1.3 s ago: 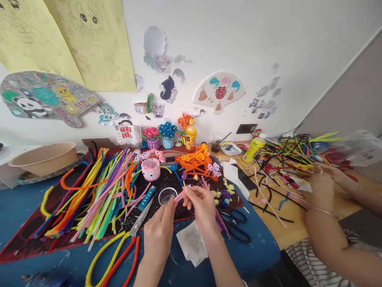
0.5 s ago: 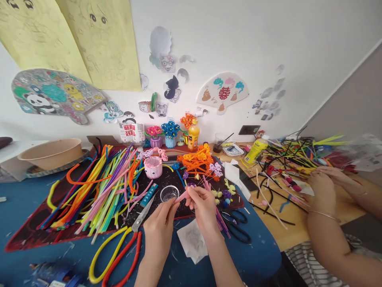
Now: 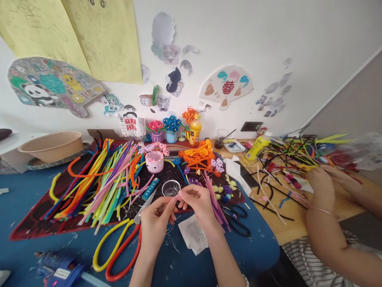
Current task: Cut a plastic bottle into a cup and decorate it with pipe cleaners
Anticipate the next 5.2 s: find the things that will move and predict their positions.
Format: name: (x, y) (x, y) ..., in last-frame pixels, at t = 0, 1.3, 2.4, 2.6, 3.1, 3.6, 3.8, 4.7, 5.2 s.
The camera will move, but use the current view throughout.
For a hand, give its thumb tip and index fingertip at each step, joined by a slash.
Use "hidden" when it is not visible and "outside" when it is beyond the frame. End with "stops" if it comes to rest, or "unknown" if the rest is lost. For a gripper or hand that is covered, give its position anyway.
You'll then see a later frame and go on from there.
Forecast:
short folded pink pipe cleaner bundle: (178, 197) (173, 203) (170, 199) (169, 202) (172, 211) (171, 215) (171, 213) (166, 220) (164, 219)
left hand: (176, 199)/(178, 202) (171, 198)/(172, 200) (168, 198)/(168, 199) (167, 200)/(168, 206) (172, 208)/(173, 209) (170, 212)/(172, 211) (164, 212)/(165, 212) (170, 220)/(170, 223) (170, 217)/(170, 223)
right hand: (179, 192)/(180, 195) (176, 200)/(177, 211) (172, 197)/(172, 207) (170, 200)/(171, 211) (173, 207)/(174, 220) (171, 212)/(173, 223) (176, 207)/(179, 225) (170, 225)/(170, 235) (171, 223)/(168, 227)

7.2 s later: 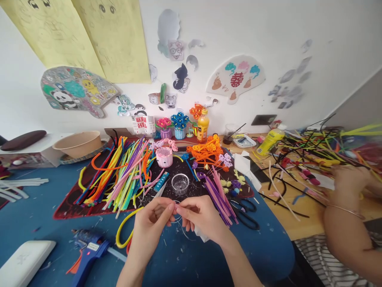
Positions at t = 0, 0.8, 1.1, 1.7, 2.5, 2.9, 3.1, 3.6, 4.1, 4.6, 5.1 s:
short folded pink pipe cleaner bundle: (175, 207) (179, 205) (181, 212) (182, 208) (201, 201) (197, 208) (198, 211) (202, 214) (203, 218) (201, 221) (196, 206)
left hand: (175, 205)/(175, 205) (176, 209)/(178, 211) (184, 211)/(182, 214) (184, 207)/(184, 215) (198, 205)/(199, 202) (198, 207)/(196, 207) (199, 210)/(195, 209) (194, 217)/(196, 218) (196, 219)/(194, 231) (198, 223)/(194, 236) (183, 210)/(184, 207)
right hand: (176, 208)/(174, 217) (182, 207)/(185, 228) (181, 210)/(189, 232) (182, 211)/(185, 230) (207, 198)/(207, 200) (208, 210)/(207, 209) (208, 214)/(207, 211) (211, 213)/(210, 214) (212, 210)/(210, 217) (213, 206)/(209, 215) (209, 204)/(208, 206)

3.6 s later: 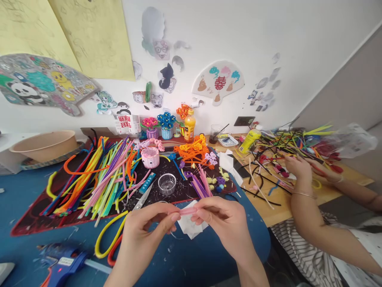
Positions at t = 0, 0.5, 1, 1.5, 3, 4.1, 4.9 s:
short folded pink pipe cleaner bundle: (187, 211) (189, 215) (186, 218) (181, 204) (170, 197) stops
left hand: (180, 215)/(181, 216) (181, 217)/(180, 229) (183, 220)/(179, 234) (169, 210)/(170, 207) (160, 196)/(165, 193) (163, 198)/(165, 195) (161, 201)/(162, 199)
right hand: (195, 210)/(195, 211) (196, 206)/(195, 213) (197, 203)/(194, 212) (194, 201)/(192, 203) (182, 190)/(181, 192) (184, 199)/(181, 196) (185, 197)/(182, 196)

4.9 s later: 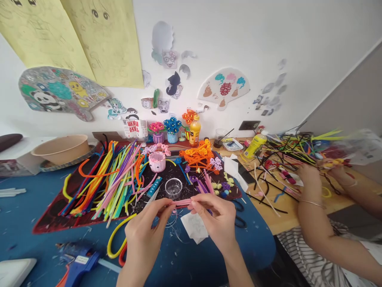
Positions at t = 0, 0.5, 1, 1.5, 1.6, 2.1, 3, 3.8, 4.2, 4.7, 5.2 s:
short folded pink pipe cleaner bundle: (182, 203) (181, 202) (182, 200) (182, 201) (182, 201) (179, 200) (180, 201) (180, 206) (180, 212) (181, 213) (172, 224)
left hand: (171, 206)/(172, 205) (172, 206)/(172, 208) (171, 206)/(171, 201) (176, 204)/(176, 206) (176, 203)/(175, 208) (174, 201)/(175, 208) (178, 202)/(176, 205) (173, 208)/(173, 212) (174, 217)/(171, 221) (177, 220)/(175, 219) (187, 226)/(185, 225)
right hand: (193, 203)/(191, 202) (191, 203)/(190, 203) (196, 200)/(194, 199) (192, 202)/(191, 200) (192, 201)/(191, 199) (190, 201)/(190, 199) (190, 203)/(191, 201) (194, 212)/(191, 207) (196, 219)/(191, 221) (198, 221)/(194, 223) (191, 229)/(186, 229)

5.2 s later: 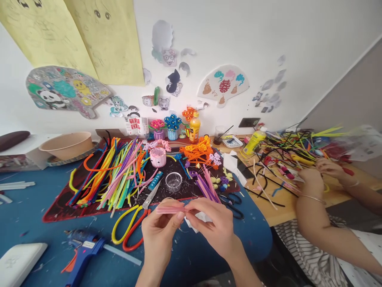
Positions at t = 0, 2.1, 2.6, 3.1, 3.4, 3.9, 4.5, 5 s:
short folded pink pipe cleaner bundle: (171, 209) (181, 198) (178, 196) (159, 211) (143, 221) (147, 217) (151, 216) (152, 216)
blue hot glue gun: (89, 242) hidden hidden (80, 276) (76, 274) (95, 265) (109, 259) (114, 256)
right hand: (188, 213)/(183, 214) (192, 201)/(191, 201) (190, 201)/(188, 202) (170, 214)/(169, 216) (153, 224)/(152, 225) (157, 220)/(156, 223) (161, 219)/(161, 222) (162, 219)/(161, 222)

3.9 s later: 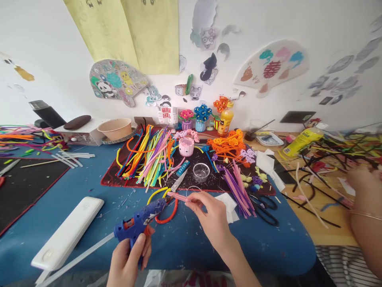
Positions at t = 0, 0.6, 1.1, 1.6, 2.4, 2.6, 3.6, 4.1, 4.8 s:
blue hot glue gun: (137, 223) (148, 221) (152, 220) (155, 219) (154, 217) (154, 217) (152, 216) stops
left hand: (145, 232)/(146, 256) (156, 231)/(157, 241) (157, 230)/(159, 243) (160, 229)/(161, 241) (159, 228)/(162, 242) (158, 228)/(162, 244) (157, 226)/(153, 253) (154, 224)/(150, 252) (154, 228)/(147, 255)

